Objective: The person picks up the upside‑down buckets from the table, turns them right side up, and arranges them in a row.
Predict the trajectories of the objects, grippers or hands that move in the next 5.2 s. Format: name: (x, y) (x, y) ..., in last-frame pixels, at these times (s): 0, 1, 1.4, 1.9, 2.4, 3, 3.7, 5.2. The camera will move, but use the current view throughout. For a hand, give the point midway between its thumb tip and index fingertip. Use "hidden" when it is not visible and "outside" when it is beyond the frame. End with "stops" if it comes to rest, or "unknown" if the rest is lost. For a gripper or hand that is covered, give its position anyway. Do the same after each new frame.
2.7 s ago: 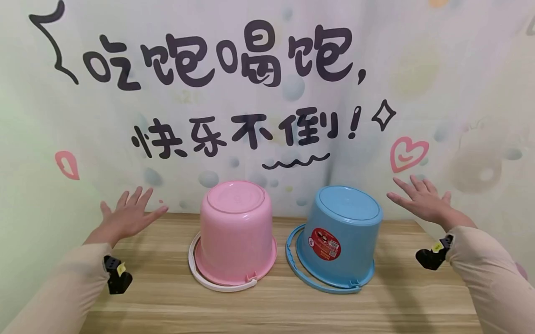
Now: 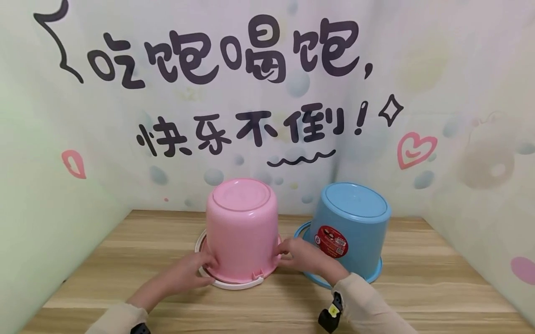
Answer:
pink bucket with white handle: (242, 231) (243, 230) (242, 230) (243, 224) (243, 217) (243, 208) (244, 207) (248, 225)
left hand: (216, 275) (219, 282) (219, 282) (216, 274) (215, 266) (216, 254) (224, 239) (219, 199)
right hand: (272, 260) (273, 266) (273, 266) (272, 263) (275, 258) (276, 241) (288, 219) (273, 180)

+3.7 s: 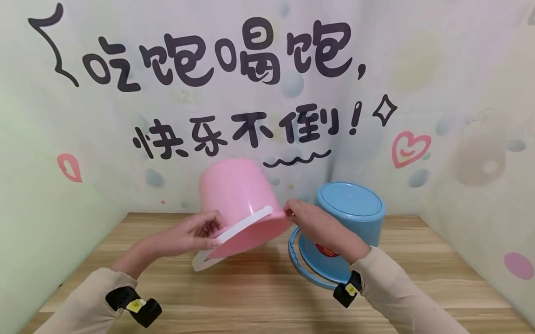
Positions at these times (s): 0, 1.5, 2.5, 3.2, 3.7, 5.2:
pink bucket with white handle: (240, 208) (244, 226) (237, 222) (230, 215) (232, 211) (234, 225)
left hand: (220, 239) (215, 200) (196, 192) (178, 190) (179, 186) (182, 196)
right hand: (284, 219) (268, 181) (268, 181) (277, 192) (281, 186) (274, 189)

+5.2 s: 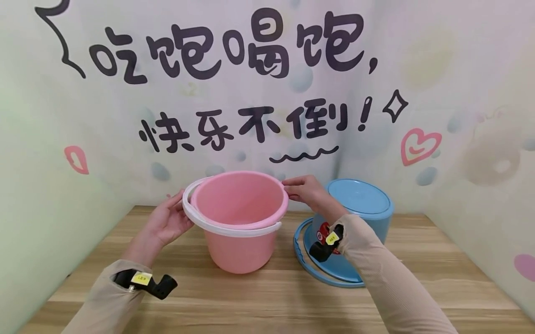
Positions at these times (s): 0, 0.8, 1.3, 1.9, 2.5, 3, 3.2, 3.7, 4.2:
left hand: (189, 191) (188, 208) (192, 215) (193, 220) (203, 245) (254, 268) (280, 268) (323, 261) (324, 259)
right hand: (281, 185) (282, 186) (282, 186) (282, 187) (297, 204) (326, 224) (341, 229) (383, 241) (390, 236)

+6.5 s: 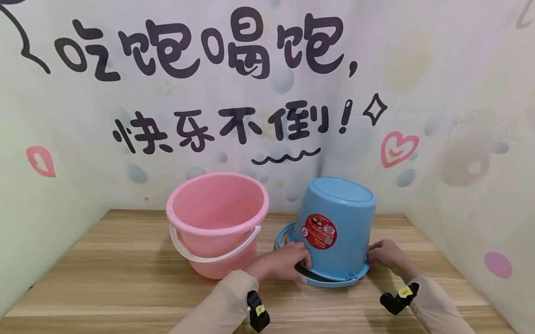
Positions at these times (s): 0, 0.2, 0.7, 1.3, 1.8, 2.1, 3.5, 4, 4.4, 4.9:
blue bucket with red label: (334, 229) (336, 226) (338, 219) (340, 210) (338, 213) (337, 219) (350, 239) (349, 237) (348, 231) (345, 223)
left hand: (307, 275) (311, 272) (320, 265) (324, 254) (322, 244) (319, 236) (311, 210) (305, 205) (301, 198) (298, 197)
right hand: (367, 254) (370, 252) (375, 246) (385, 243) (389, 240) (391, 230) (391, 206) (389, 206) (394, 216) (397, 223)

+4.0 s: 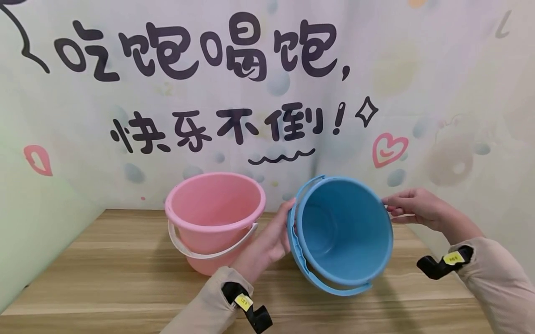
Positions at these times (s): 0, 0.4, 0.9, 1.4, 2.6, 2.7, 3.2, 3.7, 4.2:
blue bucket with red label: (342, 232) (342, 226) (339, 219) (335, 226) (332, 230) stops
left hand: (301, 202) (297, 196) (294, 195) (288, 195) (284, 199) (284, 200) (280, 208) (278, 219) (280, 227)
right hand: (380, 204) (384, 213) (388, 219) (379, 209) (371, 206) stops

